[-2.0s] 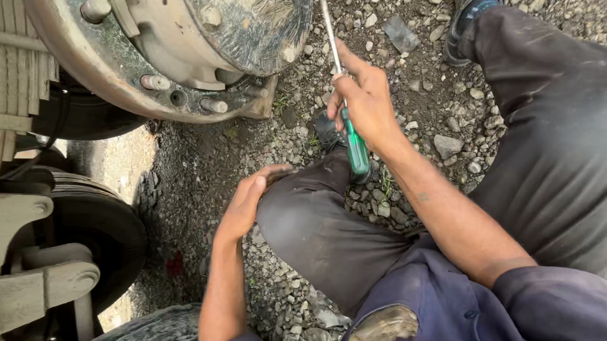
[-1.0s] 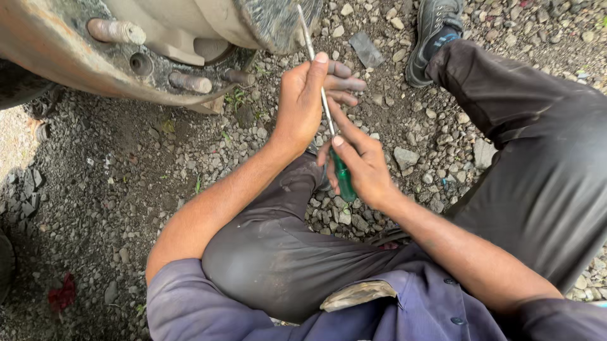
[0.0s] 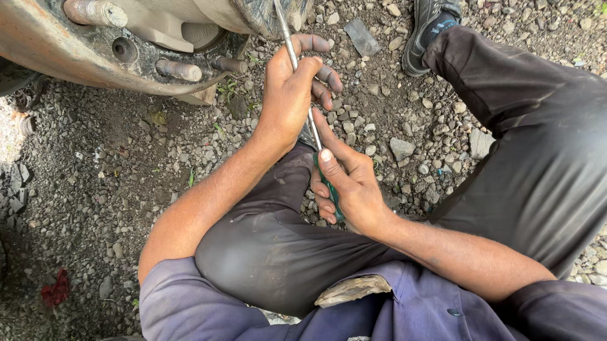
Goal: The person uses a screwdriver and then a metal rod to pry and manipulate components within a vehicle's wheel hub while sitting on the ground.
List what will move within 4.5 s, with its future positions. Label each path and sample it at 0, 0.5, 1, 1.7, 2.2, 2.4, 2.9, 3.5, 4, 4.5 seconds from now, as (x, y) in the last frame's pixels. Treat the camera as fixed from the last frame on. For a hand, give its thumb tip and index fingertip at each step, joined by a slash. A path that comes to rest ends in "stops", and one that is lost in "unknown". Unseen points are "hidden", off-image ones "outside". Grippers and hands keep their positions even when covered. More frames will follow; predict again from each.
long screwdriver with green handle: (309, 112) (316, 102) (320, 90) (320, 77) (319, 83) (328, 66) (330, 55) (325, 72) (330, 57) (327, 56)
left hand: (313, 59)/(324, 49) (323, 64)/(330, 45) (327, 68)/(327, 40) (329, 60)/(327, 33) (331, 55)/(331, 33) (333, 57)/(335, 41) (337, 53)/(339, 43) (336, 49)/(343, 42) (338, 49)/(346, 40) (333, 48)/(337, 32)
right hand: (320, 154)/(313, 114) (327, 138)/(321, 100) (331, 131)/(323, 94) (333, 118)/(324, 81) (336, 119)/(326, 84) (345, 103)/(334, 71) (352, 88)/(332, 56) (349, 104)/(328, 74) (349, 91)/(334, 59) (342, 92)/(333, 58)

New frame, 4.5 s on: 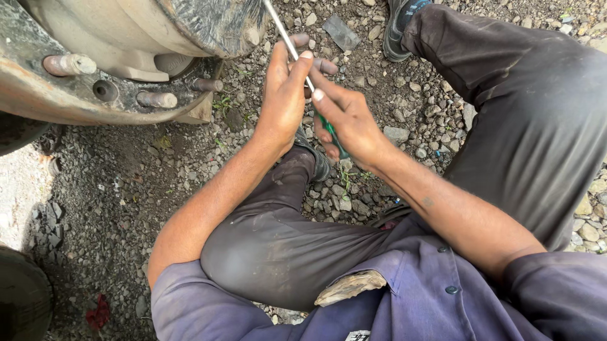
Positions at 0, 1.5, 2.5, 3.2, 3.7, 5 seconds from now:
long screwdriver with green handle: (300, 63) (304, 54) (307, 58) stops
left hand: (304, 55)/(307, 40) (319, 69)/(296, 37) (325, 72)/(312, 45) (330, 74)/(319, 60) (331, 72)/(319, 57) (304, 48)/(312, 50)
right hand: (316, 93)/(307, 64) (325, 87)/(314, 61) (325, 90)/(314, 77) (322, 86)/(311, 84) (327, 88)/(313, 77) (333, 90)/(318, 60)

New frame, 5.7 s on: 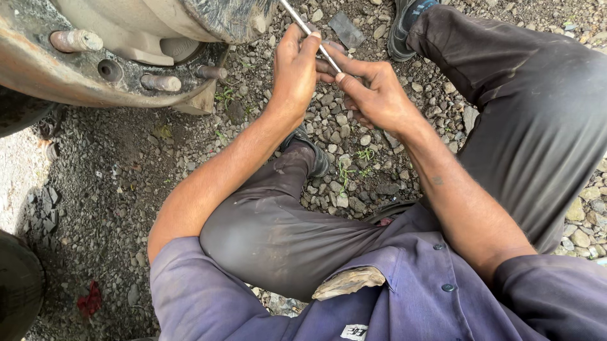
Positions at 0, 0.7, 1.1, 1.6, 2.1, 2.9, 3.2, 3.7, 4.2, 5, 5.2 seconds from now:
long screwdriver with green handle: (321, 48) (319, 52) (319, 51) (317, 52) (312, 51) (313, 58) (315, 57) (320, 41) (318, 16) stops
left hand: (313, 36)/(320, 39) (307, 32)/(319, 43) (305, 29)/(318, 40) (303, 30)/(316, 40) (299, 24)/(312, 36) (296, 22)/(309, 34) (296, 22)/(309, 36) (306, 17)/(317, 30) (302, 5)/(322, 11) stops
right hand: (337, 78)/(323, 54) (337, 80)/(322, 52) (340, 83)/(326, 54) (328, 83)/(317, 51) (327, 84)/(316, 51) (327, 88)/(317, 55) (327, 86)/(317, 47) (340, 74)/(330, 46) (348, 32)/(348, 37) (342, 38)/(343, 49) (339, 37)/(341, 51)

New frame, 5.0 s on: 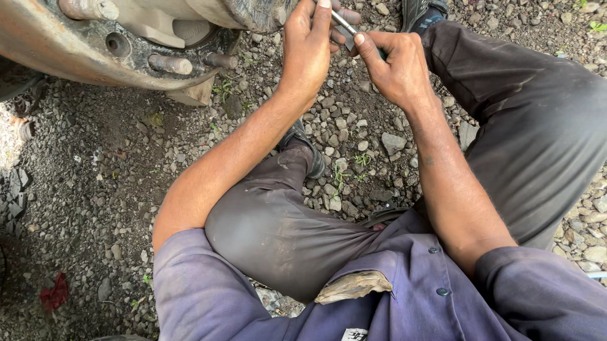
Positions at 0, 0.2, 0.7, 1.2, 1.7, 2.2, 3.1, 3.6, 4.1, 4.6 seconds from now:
long screwdriver with green handle: (336, 17) (336, 16) (333, 21) (329, 27) stops
left hand: (324, 2)/(341, 12) (324, 0)/(340, 11) (321, 1)/(334, 16) (320, 6)/(331, 23) (321, 8)/(334, 23) (322, 10)/(336, 22) (326, 16)/(338, 26) stops
right hand: (357, 37)/(355, 48) (355, 35)/(353, 50) (351, 41)/(351, 60) (347, 52)/(349, 82) (345, 52)/(346, 83) (344, 49)/(344, 83) (342, 53)/(341, 87) (343, 50)/(344, 81) (340, 48)/(339, 86) (342, 52)/(341, 87)

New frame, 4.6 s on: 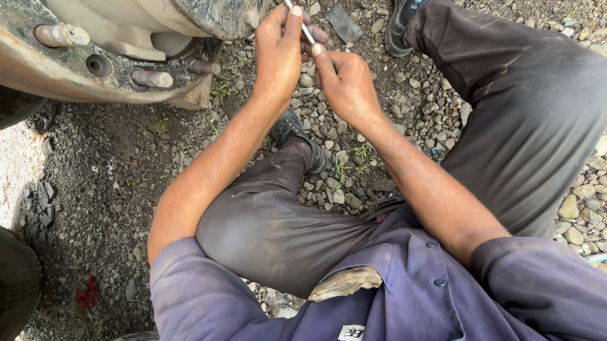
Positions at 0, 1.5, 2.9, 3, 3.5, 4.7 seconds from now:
long screwdriver with green handle: (303, 25) (292, 32) (295, 26) (296, 25) (290, 30) (290, 36)
left hand: (296, 12)/(309, 26) (286, 18)/(300, 34) (289, 11)/(303, 27) (288, 11)/(301, 27) (281, 12)/(297, 30) (278, 10)/(293, 32)
right hand: (318, 51)/(323, 86) (310, 54)/(322, 88) (311, 47)/(316, 59) (312, 48)/(318, 63) (311, 52)/(319, 80) (310, 57)/(321, 89)

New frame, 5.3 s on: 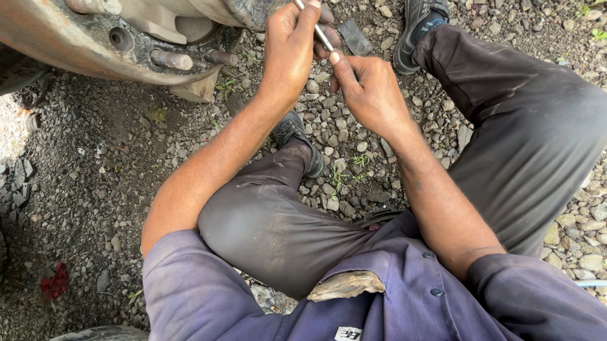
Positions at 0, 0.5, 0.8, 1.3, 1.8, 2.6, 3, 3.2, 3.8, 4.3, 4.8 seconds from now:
long screwdriver with green handle: (318, 30) (340, 27) (338, 31) (360, 22) (319, 36) (334, 33) (331, 34) (325, 37) stops
left hand: (313, 4)/(327, 24) (327, 66)/(315, 86) (323, 70)/(313, 89) (320, 82)/(299, 90) (318, 79)/(301, 84) (320, 77)/(301, 88) (322, 78)/(302, 88) (322, 78)/(305, 87) (329, 78)/(311, 76) (329, 81)/(309, 82) (328, 83)/(308, 84)
right hand: (334, 55)/(336, 89) (347, 61)/(342, 76) (344, 68)/(340, 84) (353, 56)/(338, 74) (338, 65)/(333, 88) (354, 55)/(356, 85) (353, 58)/(353, 90) (346, 62)/(349, 93) (342, 62)/(345, 83) stops

